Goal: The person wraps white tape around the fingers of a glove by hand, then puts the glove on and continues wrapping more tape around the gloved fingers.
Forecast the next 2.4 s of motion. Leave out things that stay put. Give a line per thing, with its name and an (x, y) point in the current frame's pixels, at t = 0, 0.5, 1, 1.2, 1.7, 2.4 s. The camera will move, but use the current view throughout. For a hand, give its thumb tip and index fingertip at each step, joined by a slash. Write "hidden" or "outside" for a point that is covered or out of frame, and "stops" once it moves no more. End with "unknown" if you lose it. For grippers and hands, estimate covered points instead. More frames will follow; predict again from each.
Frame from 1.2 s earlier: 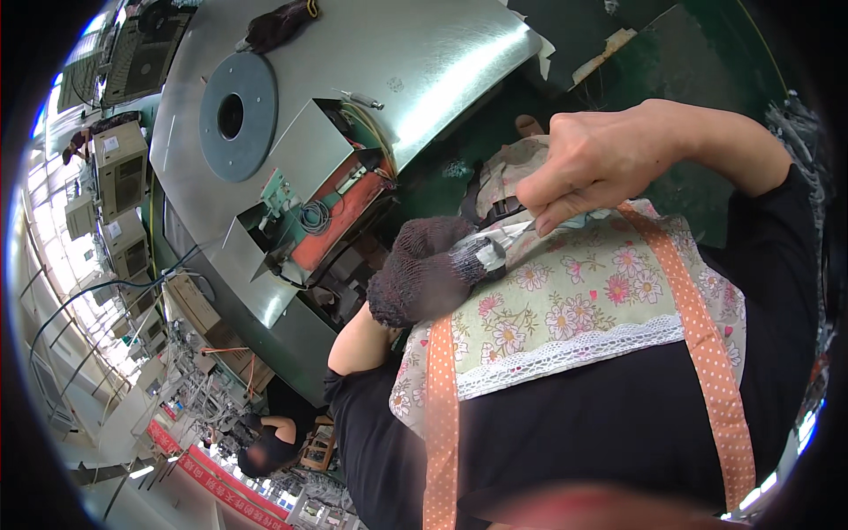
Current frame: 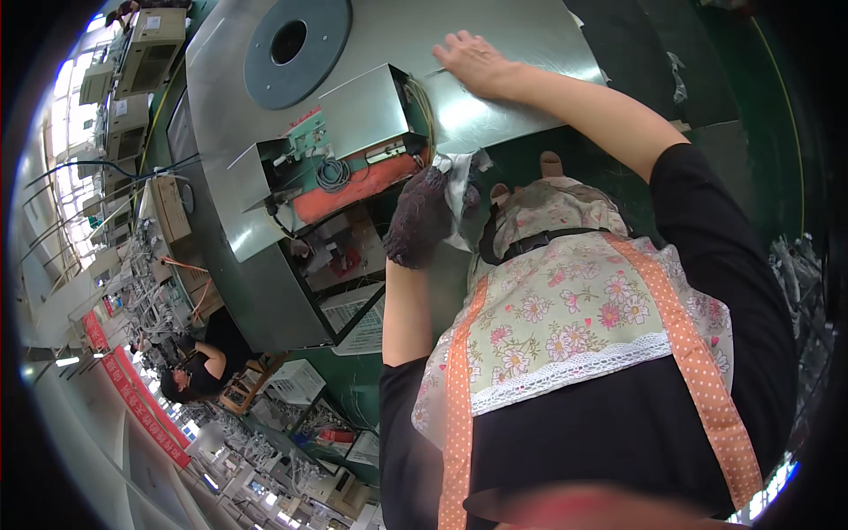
white tape strip: (458, 189) (493, 127) (490, 122) (491, 125) (473, 173) (470, 182)
small metal knife: hidden hidden (513, 67) (519, 68) (502, 33) (450, 41)
left hand: (442, 163)/(468, 169) (465, 96)/(501, 108) (495, 159)/(501, 139) (497, 173)/(499, 139) (480, 206)/(485, 166) (490, 203)/(490, 175)
right hand: (461, 66)/(444, 54) (514, 98)/(517, 136) (489, 78)/(486, 74) (491, 80)/(489, 74) (498, 56)/(507, 46) (490, 171)/(480, 161)

